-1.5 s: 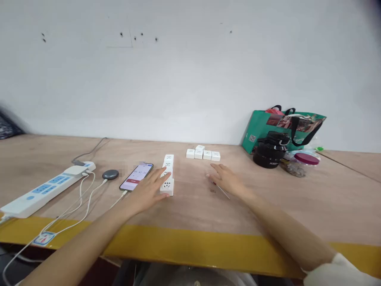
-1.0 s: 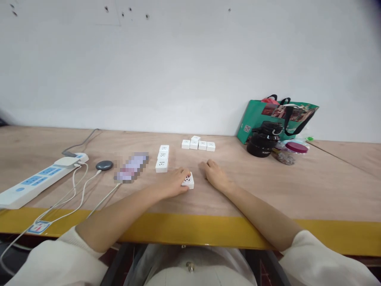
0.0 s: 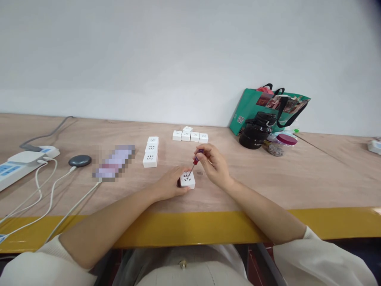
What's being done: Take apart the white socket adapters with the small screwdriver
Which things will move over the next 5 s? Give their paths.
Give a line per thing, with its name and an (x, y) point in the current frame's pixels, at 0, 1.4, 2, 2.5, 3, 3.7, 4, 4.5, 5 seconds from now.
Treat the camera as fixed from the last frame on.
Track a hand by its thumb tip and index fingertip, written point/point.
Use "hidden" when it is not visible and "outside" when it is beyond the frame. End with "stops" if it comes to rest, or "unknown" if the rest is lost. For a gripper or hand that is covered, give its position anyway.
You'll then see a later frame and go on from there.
small purple-handled screwdriver: (195, 163) (191, 159) (193, 158) (190, 158) (193, 155) (191, 155) (191, 155) (192, 155) (199, 163)
right hand: (199, 155)/(197, 150) (190, 158)/(186, 150) (189, 159)/(187, 148) (191, 158)/(189, 148) (191, 157)/(189, 143) (191, 159)/(187, 145) (191, 159)/(188, 144) (192, 159)/(188, 143) (197, 165)/(189, 162)

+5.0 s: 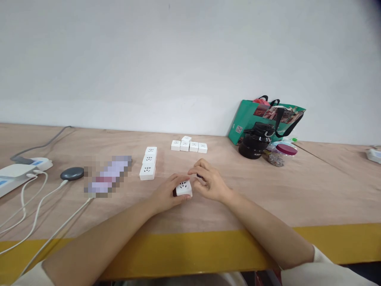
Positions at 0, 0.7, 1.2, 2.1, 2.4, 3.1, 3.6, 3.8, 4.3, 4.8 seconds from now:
small purple-handled screwdriver: (199, 177) (202, 175) (199, 178) (196, 175) (192, 175) (193, 171) (212, 169) (217, 169) (226, 169) (229, 164)
white socket adapter shell: (184, 188) (188, 195) (188, 195) (187, 194) (188, 194) (188, 192) (183, 178) (189, 175) (214, 162) (219, 155)
socket base with metal contacts: hidden hidden hidden hidden hidden hidden (187, 194) (187, 194) (185, 182) (185, 168)
left hand: (189, 197)/(191, 180) (193, 205)/(195, 186) (193, 205)/(195, 186) (194, 204)/(194, 183) (192, 205)/(195, 184) (193, 202)/(195, 182) (190, 181)/(187, 170) (190, 177)/(185, 162) (189, 186)/(190, 175) (187, 171)/(189, 162)
right hand: (197, 179)/(189, 176) (206, 161)/(202, 160) (200, 167)/(195, 165) (192, 177)/(189, 163) (196, 169)/(188, 160) (193, 172)/(190, 163) (192, 190)/(183, 177) (192, 176)/(188, 170) (217, 157)/(216, 160) (221, 153)/(218, 156)

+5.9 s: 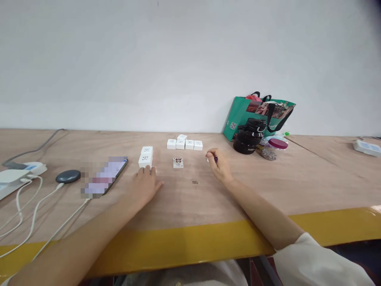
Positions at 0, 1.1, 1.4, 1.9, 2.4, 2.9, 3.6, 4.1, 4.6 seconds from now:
small purple-handled screwdriver: (215, 160) (189, 177) (189, 172) (187, 171) stops
white socket adapter shell: (145, 169) (185, 192) stops
left hand: (161, 180)/(155, 169) (188, 202)/(192, 184) (189, 204)/(192, 185) (189, 203)/(191, 184) (188, 202)/(190, 184) (189, 205)/(191, 181) (189, 202)/(191, 182) stops
right hand: (209, 154)/(207, 155) (186, 161)/(189, 169) (190, 158)/(186, 162) (183, 170)/(182, 166) (186, 168)/(182, 162) (184, 171)/(180, 164) (183, 173)/(182, 161) (185, 173)/(178, 164) (185, 170)/(182, 161)

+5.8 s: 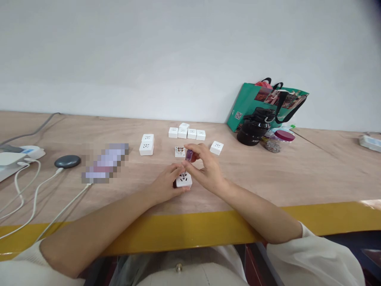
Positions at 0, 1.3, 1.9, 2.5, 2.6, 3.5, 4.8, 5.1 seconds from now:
small purple-handled screwdriver: (188, 160) (211, 147) (232, 155) (222, 153) (227, 149) (199, 159) (189, 159) (185, 159)
white socket adapter shell: (184, 180) (200, 152) (216, 144) (214, 150) stops
white socket adapter shell: (146, 149) (146, 149) (146, 149) (145, 144) (147, 148) (189, 182) stops
socket base with metal contacts: hidden (182, 179) (180, 161) (179, 157) stops
left hand: (189, 187)/(190, 170) (188, 183)/(185, 159) (182, 164)/(185, 157) (161, 149)/(153, 138) (156, 154)/(146, 143) (193, 193)/(190, 173) (192, 193)/(193, 174) (191, 191)/(193, 173)
right hand: (188, 161)/(184, 148) (202, 151)/(203, 151) (220, 138)/(218, 144) (217, 149)/(216, 148) (219, 144)/(218, 146) (202, 139)/(200, 151) (184, 161)/(181, 148) (185, 159)/(179, 149)

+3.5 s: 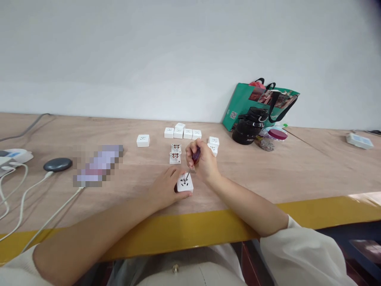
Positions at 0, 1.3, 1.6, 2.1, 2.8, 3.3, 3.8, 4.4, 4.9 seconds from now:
small purple-handled screwdriver: (195, 159) (185, 160) (181, 159) (183, 159) (185, 158) (183, 160) (187, 155) (208, 154) (218, 153)
white socket adapter shell: (185, 183) (184, 184) (183, 183) (183, 183) (182, 183) (182, 182) (181, 177) (177, 171) (207, 157)
left hand: (190, 193)/(186, 174) (188, 193)/(189, 174) (187, 191)/(190, 173) (187, 192)/(191, 174) (187, 191)/(191, 175) (188, 190)/(191, 175) (187, 186)/(186, 170) (184, 175)/(180, 160) (184, 188)/(186, 177)
right hand: (197, 139)/(196, 151) (180, 161)/(177, 148) (180, 159)/(174, 150) (180, 160)/(177, 150) (183, 159)/(178, 146) (181, 160)/(179, 151) (186, 158)/(183, 147) (185, 180)/(176, 166) (209, 155)/(212, 158)

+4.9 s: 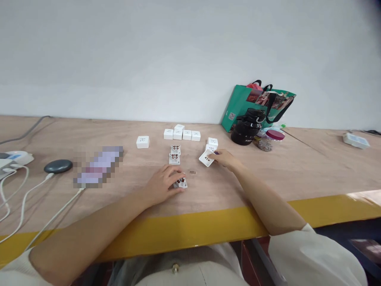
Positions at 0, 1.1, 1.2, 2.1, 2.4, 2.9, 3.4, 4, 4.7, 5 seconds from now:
small purple-handled screwdriver: (217, 154) (226, 154) (226, 153) (211, 154) (198, 161) (192, 170) (188, 173) (187, 170) (188, 173) (189, 174)
white socket adapter shell: (207, 157) (214, 150) (215, 149) (206, 156) stops
white socket adapter shell: (142, 141) (142, 141) (142, 141) (143, 153) (175, 194) (180, 193) stops
socket base with metal contacts: (180, 183) (175, 168) stops
left hand: (183, 188)/(186, 177) (177, 173)/(181, 165) (177, 173)/(181, 165) (144, 160)/(146, 155) (183, 206)/(180, 184) (191, 204)/(186, 180) (188, 203)/(188, 182) (189, 204)/(192, 183) stops
right hand: (208, 155)/(211, 159) (217, 142)/(219, 151) (216, 144)/(219, 148) (205, 154)/(203, 154) (203, 145)/(194, 149) (195, 157)/(189, 157) (194, 168)/(184, 161) (190, 172)/(186, 159) (190, 177)/(184, 160) (190, 176)/(186, 161)

